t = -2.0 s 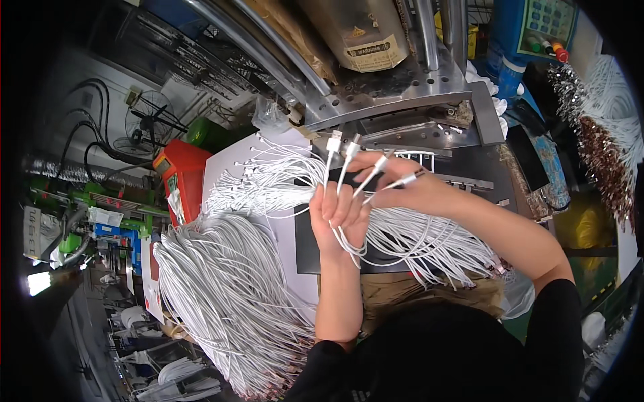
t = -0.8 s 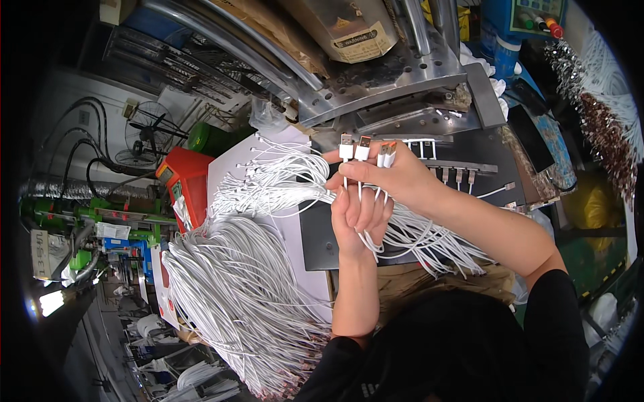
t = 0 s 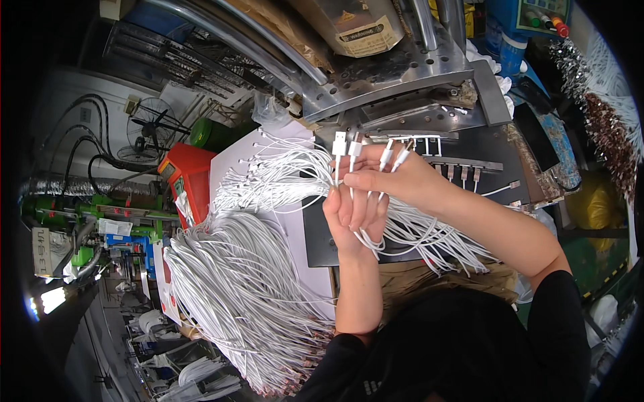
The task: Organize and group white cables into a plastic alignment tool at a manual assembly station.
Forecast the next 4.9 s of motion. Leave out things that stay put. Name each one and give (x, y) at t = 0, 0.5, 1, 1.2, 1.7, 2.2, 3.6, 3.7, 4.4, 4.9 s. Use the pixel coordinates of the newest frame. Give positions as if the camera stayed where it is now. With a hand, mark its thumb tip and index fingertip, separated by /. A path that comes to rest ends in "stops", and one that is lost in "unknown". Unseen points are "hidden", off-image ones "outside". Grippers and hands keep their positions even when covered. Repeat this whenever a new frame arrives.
bunch of four white USB cables: (362, 189) (363, 189) (349, 187) (349, 188) (351, 188) (335, 188) hidden hidden hidden hidden
bunch of four white USB cables: (464, 185) (464, 185) (464, 185) (464, 185) (464, 185) (464, 185) (464, 185) (464, 185) (401, 116) (414, 136)
metal connector alignment bar: (464, 162) (464, 162) (464, 162) (464, 162) (464, 162) (464, 162) (448, 161) (451, 159) hidden hidden
left hand: (327, 183)/(343, 221) (326, 183)/(343, 221) (312, 184)/(330, 222) (314, 185)/(331, 221) unknown
right hand: (352, 175)/(339, 170) (355, 172)/(355, 180) (358, 175)/(356, 182) (356, 174)/(356, 181) (357, 176)/(358, 180) (360, 168)/(353, 171) (474, 153)/(464, 139) (486, 162)/(477, 146) (412, 63)/(413, 61) (406, 78)/(406, 69)

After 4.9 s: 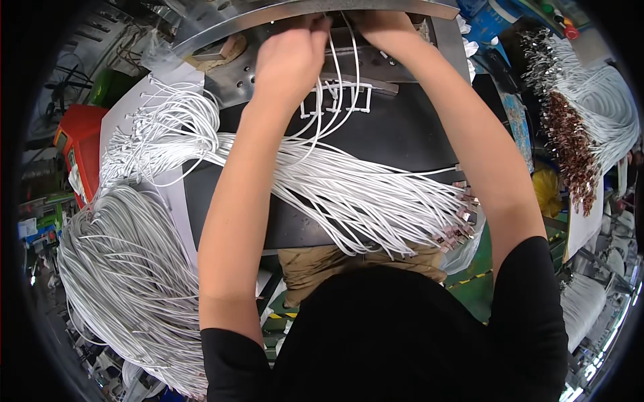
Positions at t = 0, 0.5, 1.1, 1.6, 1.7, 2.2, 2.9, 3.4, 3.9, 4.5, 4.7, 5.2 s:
dark-framed eyeglasses: hidden hidden hidden hidden hidden hidden hidden outside (405, 159) (439, 44) (439, 40) (435, 34)
gray glasses case: (451, 48) (451, 48) (451, 48) (451, 48) (451, 48) (451, 48) (451, 48) (451, 48) (451, 48) (451, 48) (446, 27) (455, 32)
left hand: (320, 39)/(312, 38) (301, 40)/(301, 11) (307, 146)/(305, 140) (261, 246)/(269, 243) stops
right hand: (340, 11)/(342, 2) (337, 32)/(337, 15) (467, 94)/(461, 78) (428, 251)/(430, 235) (425, 247)/(427, 230) (429, 241)/(429, 224) (591, 320)/(594, 307) (570, 263)/(584, 262) (438, 161)/(434, 155) (446, 57)/(439, 58) (439, 61)/(435, 60) (444, 62)/(445, 62)

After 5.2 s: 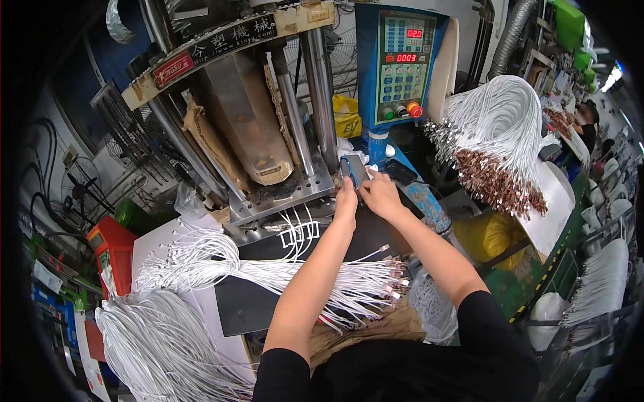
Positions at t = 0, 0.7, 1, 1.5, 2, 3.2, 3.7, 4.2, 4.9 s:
bunch of four white USB cables: hidden hidden hidden hidden hidden hidden (328, 241) (309, 243) (332, 269)
left hand: (346, 176)/(354, 183) (354, 188)/(353, 187) (356, 257)/(345, 238) (338, 270)/(327, 254) (312, 267)/(311, 254) (300, 260)/(295, 256) (320, 247)/(314, 249) (281, 246)/(280, 249) (346, 270)/(354, 279)
right hand: (361, 189)/(364, 188) (359, 186)/(364, 180) (343, 211)/(345, 204) (301, 234)/(288, 227) (375, 244)/(372, 237) (366, 221)/(372, 200) (357, 192)/(360, 174) (352, 240)/(346, 231) (349, 239)/(346, 236)

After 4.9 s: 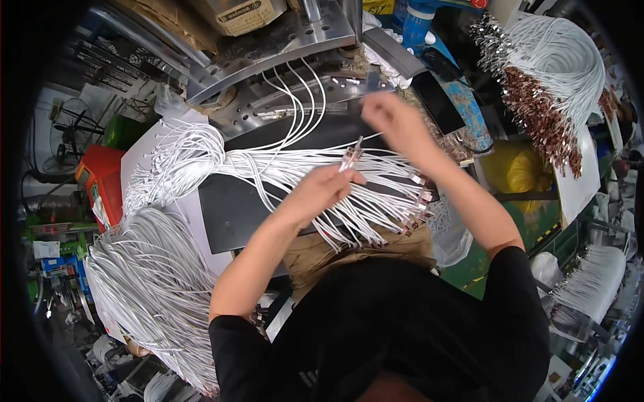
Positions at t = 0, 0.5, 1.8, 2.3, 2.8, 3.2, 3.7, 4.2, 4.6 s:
bunch of four white USB cables: (308, 102) (308, 102) (308, 102) (308, 102) (308, 102) (308, 102) (308, 102) (308, 102) (288, 115)
metal connector alignment bar: (302, 110) (302, 110) (344, 101) (349, 108) (357, 108) (357, 113) (360, 113) (351, 126) (351, 126)
bunch of four white USB cables: (340, 173) (313, 150) (335, 150) (341, 152) (345, 151) (344, 152) (343, 149) (350, 162) (350, 162)
left hand: (358, 176)/(367, 187) (313, 121)/(325, 121) (343, 132)/(345, 139) (351, 134)/(354, 141) (340, 122)/(348, 133) (342, 132)/(346, 138) (332, 126)/(336, 136) (287, 93)/(278, 95) (291, 91)/(302, 98)
right hand: (366, 135)/(363, 131) (351, 137)/(349, 129) (364, 117)/(359, 114) (365, 122)/(360, 115) (364, 123)/(367, 118) (364, 128)/(367, 122) (366, 131)/(367, 122) (354, 96)/(357, 81) (305, 30)/(302, 29)

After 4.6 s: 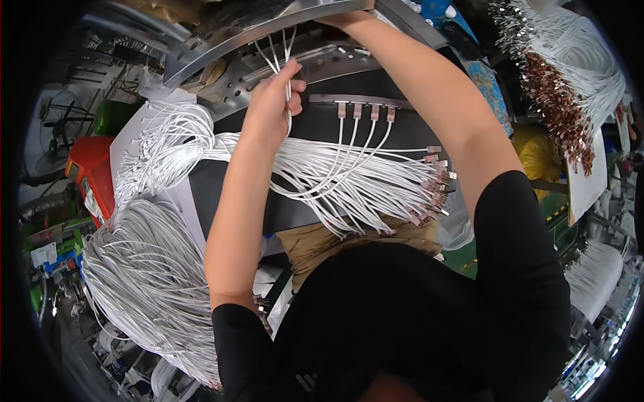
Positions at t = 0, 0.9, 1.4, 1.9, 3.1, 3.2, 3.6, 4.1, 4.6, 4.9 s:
metal connector alignment bar: (357, 100) (362, 99) (294, 17) hidden hidden hidden hidden hidden hidden hidden
white plastic ladder-shaped runner: hidden (345, 96) (345, 96) (345, 96) (345, 96) (345, 96) (345, 96) (345, 96) (345, 96) (418, 111)
bunch of four white USB cables: (360, 143) (364, 137) (295, 70) (297, 84) (307, 83) stops
left hand: (289, 60)/(302, 68) (372, 162)/(366, 156) (325, 90)/(311, 101) (276, 52)/(266, 46) (271, 236)/(280, 236) (270, 234)/(276, 234) (272, 234)/(274, 232) (270, 230)/(276, 230) (352, 185)/(348, 161) (345, 149)/(341, 124)
right hand: outside (401, 102)/(396, 89) (313, 10)/(312, 4) (292, 28)/(292, 14) (427, 220)/(427, 209) (424, 220)/(424, 208) (420, 222)/(420, 205) (416, 215)/(422, 191) (390, 127)/(377, 114) (456, 117)/(446, 112)

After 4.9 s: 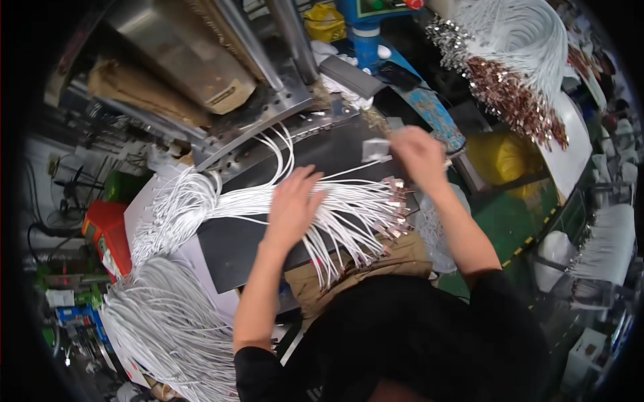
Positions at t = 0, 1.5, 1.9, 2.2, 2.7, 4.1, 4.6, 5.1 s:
metal connector alignment bar: (322, 129) (322, 129) (322, 129) (322, 129) (322, 129) (320, 133) (326, 136) (338, 136)
bunch of four white USB cables: hidden (302, 171) (304, 149) (292, 144) (331, 179) (324, 175) stops
left hand: (323, 194)/(317, 175) (261, 185)/(258, 185) (279, 170)/(277, 175) (255, 168)/(258, 171) (340, 181)/(351, 188) (330, 155)/(333, 159) (325, 156)/(331, 161) (315, 155)/(319, 164)
right hand: (411, 145)/(402, 144) (343, 159)/(337, 150) (336, 145)/(336, 139) (350, 151)/(348, 147) (331, 147)/(323, 145) (341, 140)/(336, 134) (338, 147)/(337, 138) (342, 151)/(343, 141)

